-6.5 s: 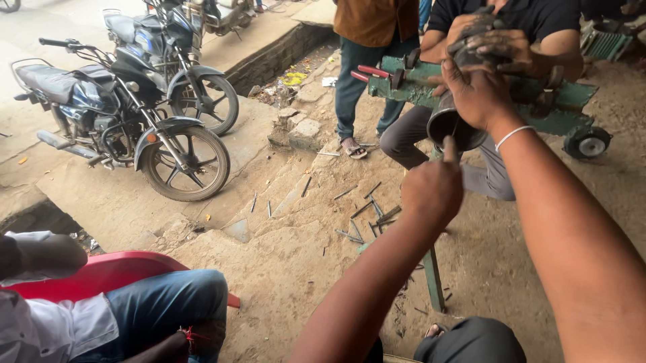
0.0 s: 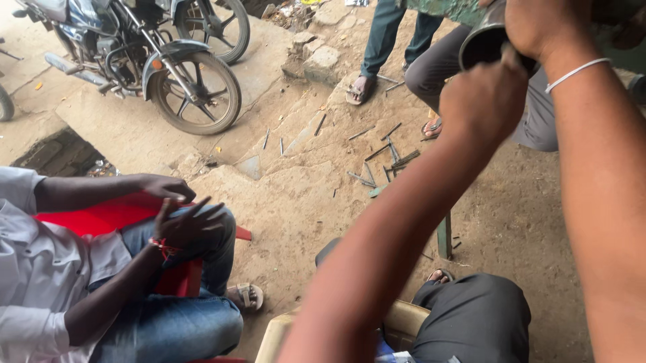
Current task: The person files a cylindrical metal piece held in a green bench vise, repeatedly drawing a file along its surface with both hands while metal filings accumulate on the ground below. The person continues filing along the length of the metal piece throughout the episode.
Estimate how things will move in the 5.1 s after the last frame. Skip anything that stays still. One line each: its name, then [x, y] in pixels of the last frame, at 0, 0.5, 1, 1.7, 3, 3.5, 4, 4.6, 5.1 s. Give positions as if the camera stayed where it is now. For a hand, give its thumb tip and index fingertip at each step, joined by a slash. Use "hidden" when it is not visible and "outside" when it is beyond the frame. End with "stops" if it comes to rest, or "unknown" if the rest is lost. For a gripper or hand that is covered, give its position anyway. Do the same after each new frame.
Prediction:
long flat orange metal file: hidden [480, 114] [506, 53] hidden [474, 95] [460, 112] [501, 47] [473, 83] [445, 128]
left hand: [508, 80]/[505, 53] [418, 240]/[425, 180] [494, 98]/[494, 68] [505, 69]/[503, 42] [441, 178]/[445, 124] [409, 205]/[425, 146] [485, 86]/[487, 51] [445, 144]/[457, 87] [395, 222]/[409, 167]
right hand: outside/[498, 6] outside outside outside outside outside outside outside outside

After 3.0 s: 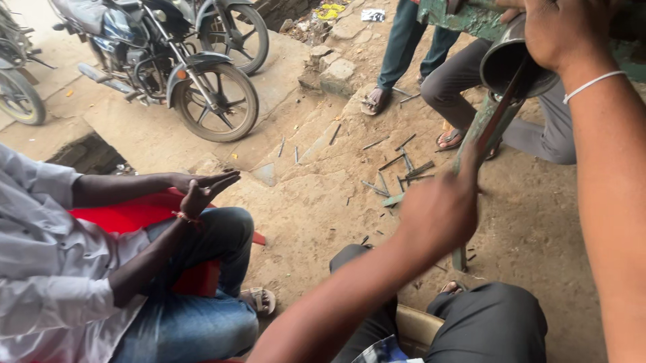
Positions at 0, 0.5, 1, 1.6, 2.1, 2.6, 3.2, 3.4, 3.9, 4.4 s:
long flat orange metal file: [499, 111] [484, 127] [526, 64] [497, 99] [468, 143] [486, 99] [464, 137] [479, 115] [501, 95] [452, 166]
left hand: [463, 193]/[468, 139] [430, 220]/[447, 161] [509, 102]/[511, 68] [467, 159]/[480, 103] [416, 237]/[431, 181] [474, 143]/[475, 108] [404, 267]/[416, 201] [442, 193]/[456, 133] [478, 152]/[484, 101] [376, 297]/[384, 243]

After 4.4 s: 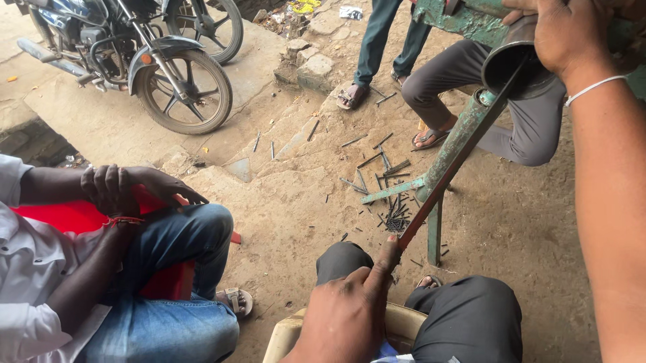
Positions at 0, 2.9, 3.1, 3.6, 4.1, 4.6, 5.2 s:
long flat orange metal file: [460, 157] [520, 79] [512, 93] [487, 132] [504, 95] [516, 65] [473, 139]
left hand: [382, 289]/[391, 234] [504, 119]/[504, 88] [526, 84]/[523, 68] [428, 218]/[452, 159] [469, 158]/[480, 107] [501, 109]/[503, 76] [419, 222]/[433, 171]

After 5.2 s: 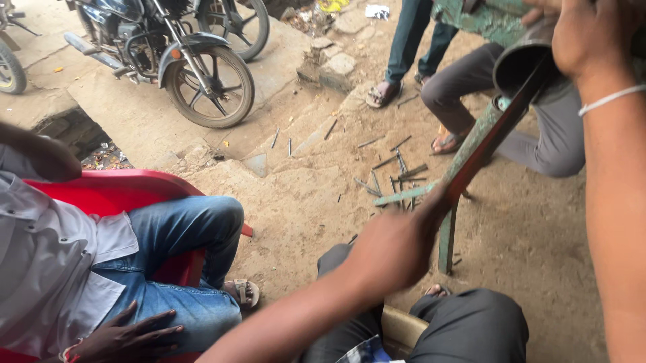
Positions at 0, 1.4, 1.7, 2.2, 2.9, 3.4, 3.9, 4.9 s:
long flat orange metal file: [489, 144] hidden [474, 151] [537, 76] [514, 106] [481, 143] [516, 85] [481, 141]
left hand: [427, 226]/[445, 175] [538, 100]/[539, 72] [405, 241]/[418, 189] [518, 102]/[526, 69] [476, 163]/[496, 106] [409, 230]/[434, 173] [501, 121]/[506, 102] [524, 103]/[527, 76]
right hand: outside/[539, 14] outside outside/[538, 14] outside/[539, 7] outside/[534, 5] outside/[527, 6] outside/[534, 11] outside

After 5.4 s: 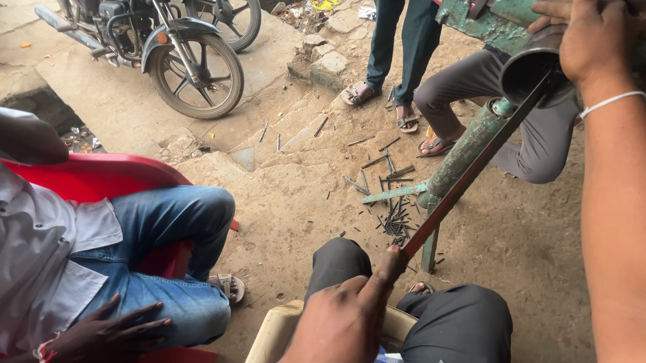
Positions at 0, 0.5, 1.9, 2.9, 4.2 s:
long flat orange metal file: [472, 169] [487, 156] [522, 100] hidden [497, 115]
left hand: [373, 303]/[392, 244] [412, 288]/[413, 232] [489, 145]/[501, 108] [529, 108]/[532, 75] [435, 206]/[450, 160]
right hand: outside/[549, 6] outside/[546, 9] outside/[534, 8] [504, 258]/[512, 249] [500, 245]/[498, 243]

